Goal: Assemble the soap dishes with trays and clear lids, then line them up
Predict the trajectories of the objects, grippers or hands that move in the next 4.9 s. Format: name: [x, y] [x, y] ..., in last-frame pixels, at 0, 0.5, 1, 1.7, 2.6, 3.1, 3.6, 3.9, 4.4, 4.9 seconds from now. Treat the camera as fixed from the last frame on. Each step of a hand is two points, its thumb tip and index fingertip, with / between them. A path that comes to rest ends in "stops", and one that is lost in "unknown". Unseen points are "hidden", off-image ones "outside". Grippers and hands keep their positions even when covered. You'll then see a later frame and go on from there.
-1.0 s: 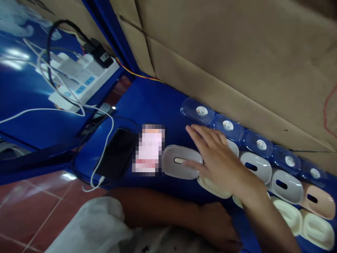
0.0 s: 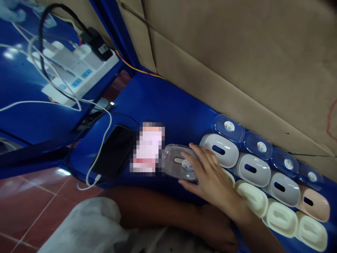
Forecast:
grey slotted soap dish: [182, 162] [178, 162] [182, 136] [194, 110] stops
grey slotted soap dish: [220, 150] [220, 150] [220, 150] [220, 150] [221, 169] [213, 188] [209, 182] [206, 165] stops
clear lid with sticker: [183, 162] [179, 161] [183, 135] [196, 108] stops
clear lid with sticker: [229, 128] [229, 128] [229, 128] [229, 128] [229, 128] [229, 128] [229, 128] [229, 128] [226, 132] [210, 164]
cream oval tray: [228, 179] [228, 179] [228, 179] [228, 179] [228, 179] [228, 179] [212, 181] [209, 165] [207, 164] hidden
left hand: [240, 252]/[227, 243] outside/[225, 249] outside/[226, 244] outside/[222, 242] outside/[223, 243] outside unknown
right hand: [183, 178]/[182, 155] [179, 178]/[178, 155] [183, 149]/[185, 127] [208, 136]/[211, 115] [217, 185]/[229, 163] [214, 205]/[219, 183] [210, 198]/[212, 176] [211, 169]/[214, 145] [220, 144]/[225, 126] [211, 181]/[207, 162]

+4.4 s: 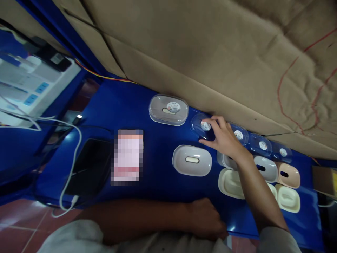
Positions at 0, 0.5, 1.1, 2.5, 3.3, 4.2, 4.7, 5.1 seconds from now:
grey slotted soap dish: [192, 160] [191, 161] [196, 142] [202, 124] stops
grey slotted soap dish: [226, 160] [226, 160] [226, 160] [226, 160] [232, 157] [216, 183] [212, 178] [205, 178]
clear lid with sticker: [204, 126] [191, 160] [196, 141] [203, 121] stops
cream oval tray: [232, 183] [232, 183] [232, 183] [214, 177] [212, 180] [212, 178] [211, 177] [205, 177]
left hand: [220, 241]/[217, 233] [219, 241]/[217, 233] [220, 240]/[216, 233] [222, 236]/[212, 228] [223, 239]/[211, 230] [224, 238]/[213, 229] [224, 238]/[212, 228] [222, 237]/[211, 227]
right hand: [202, 139]/[203, 121] [196, 176]/[189, 159] [199, 155]/[196, 139] [220, 190]/[211, 179] [229, 169]/[234, 154] [219, 196]/[222, 177] [212, 192]/[218, 172] [203, 195]/[210, 169]

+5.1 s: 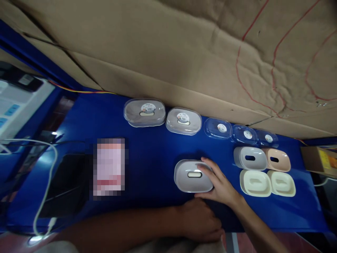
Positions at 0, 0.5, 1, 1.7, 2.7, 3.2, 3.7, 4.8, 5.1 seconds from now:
grey slotted soap dish: [194, 176] [190, 175] [190, 175] [188, 176] [194, 162] [215, 133] stops
grey slotted soap dish: [251, 158] [251, 158] [251, 158] [251, 158] [251, 158] [251, 158] [251, 158] [231, 158] [222, 167]
clear lid with sticker: [219, 129] [219, 129] [216, 146] [189, 176] [195, 161] [216, 131] [218, 129] stops
cream oval tray: [256, 183] [256, 183] [256, 183] [256, 183] [256, 183] [256, 183] [255, 182] [212, 178] [203, 174]
left hand: [221, 236]/[209, 227] [221, 236]/[208, 228] [219, 236]/[207, 227] [218, 234]/[207, 223] [212, 227]/[205, 220] [213, 227]/[202, 219] [216, 228]/[204, 225] [201, 186]/[211, 166] [202, 182]/[209, 155]
right hand: [196, 195]/[197, 166] [212, 156]/[215, 136] [211, 156]/[218, 139] [192, 190]/[185, 174] [196, 175]/[193, 157] [215, 142]/[214, 126] [250, 188]/[248, 180] [232, 174]/[238, 151] [227, 184]/[234, 163]

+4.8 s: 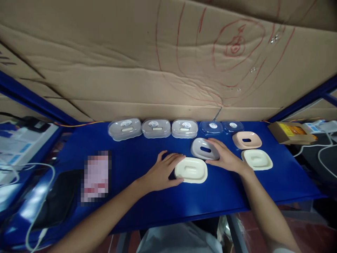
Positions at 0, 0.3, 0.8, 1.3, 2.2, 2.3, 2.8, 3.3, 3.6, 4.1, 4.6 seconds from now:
grey slotted soap dish: [205, 149] [195, 157] [191, 164] [189, 165] [190, 165] [190, 166] [187, 166] [195, 162] [213, 143] [217, 136] [211, 129]
clear lid with sticker: [212, 128] [212, 128] [212, 128] [212, 128] [210, 141] [202, 152] [188, 165] [196, 161] [214, 141] [218, 134] [212, 127]
cream oval tray: [191, 170] [182, 168] [191, 163] [189, 165] [190, 165] [190, 166] hidden hidden hidden hidden hidden
left hand: [181, 179]/[185, 158] [182, 175]/[179, 148] [181, 176]/[182, 151] [182, 179]/[184, 154] [182, 181]/[181, 148] [182, 181]/[181, 148] [183, 183]/[182, 150] [182, 177]/[182, 152] [181, 175]/[184, 156] stops
right hand: [207, 162]/[206, 141] [200, 169]/[198, 148] [196, 176]/[191, 153] [197, 170]/[193, 148] [205, 151]/[210, 135] [199, 164]/[200, 142] [187, 179]/[183, 156] [196, 175]/[190, 154] [213, 151]/[212, 137] [218, 143]/[221, 138] [245, 136]/[242, 132]

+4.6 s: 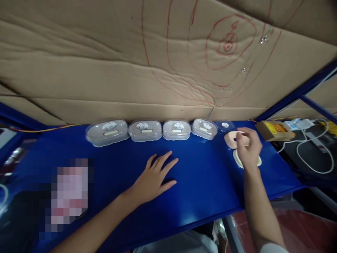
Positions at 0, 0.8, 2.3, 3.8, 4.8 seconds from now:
peach slotted soap dish: [233, 139] [233, 139] [208, 160] [173, 162] [174, 167]
cream oval tray: [243, 159] [201, 163] [181, 170] [177, 167] [179, 167]
left hand: [174, 179]/[178, 161] [174, 180]/[178, 160] [173, 184]/[175, 157] [172, 181]/[170, 150] [173, 183]/[175, 155]
right hand: [238, 136]/[235, 132] [206, 179]/[206, 162] [214, 170]/[213, 145] [184, 174]/[183, 155] [189, 181]/[184, 155]

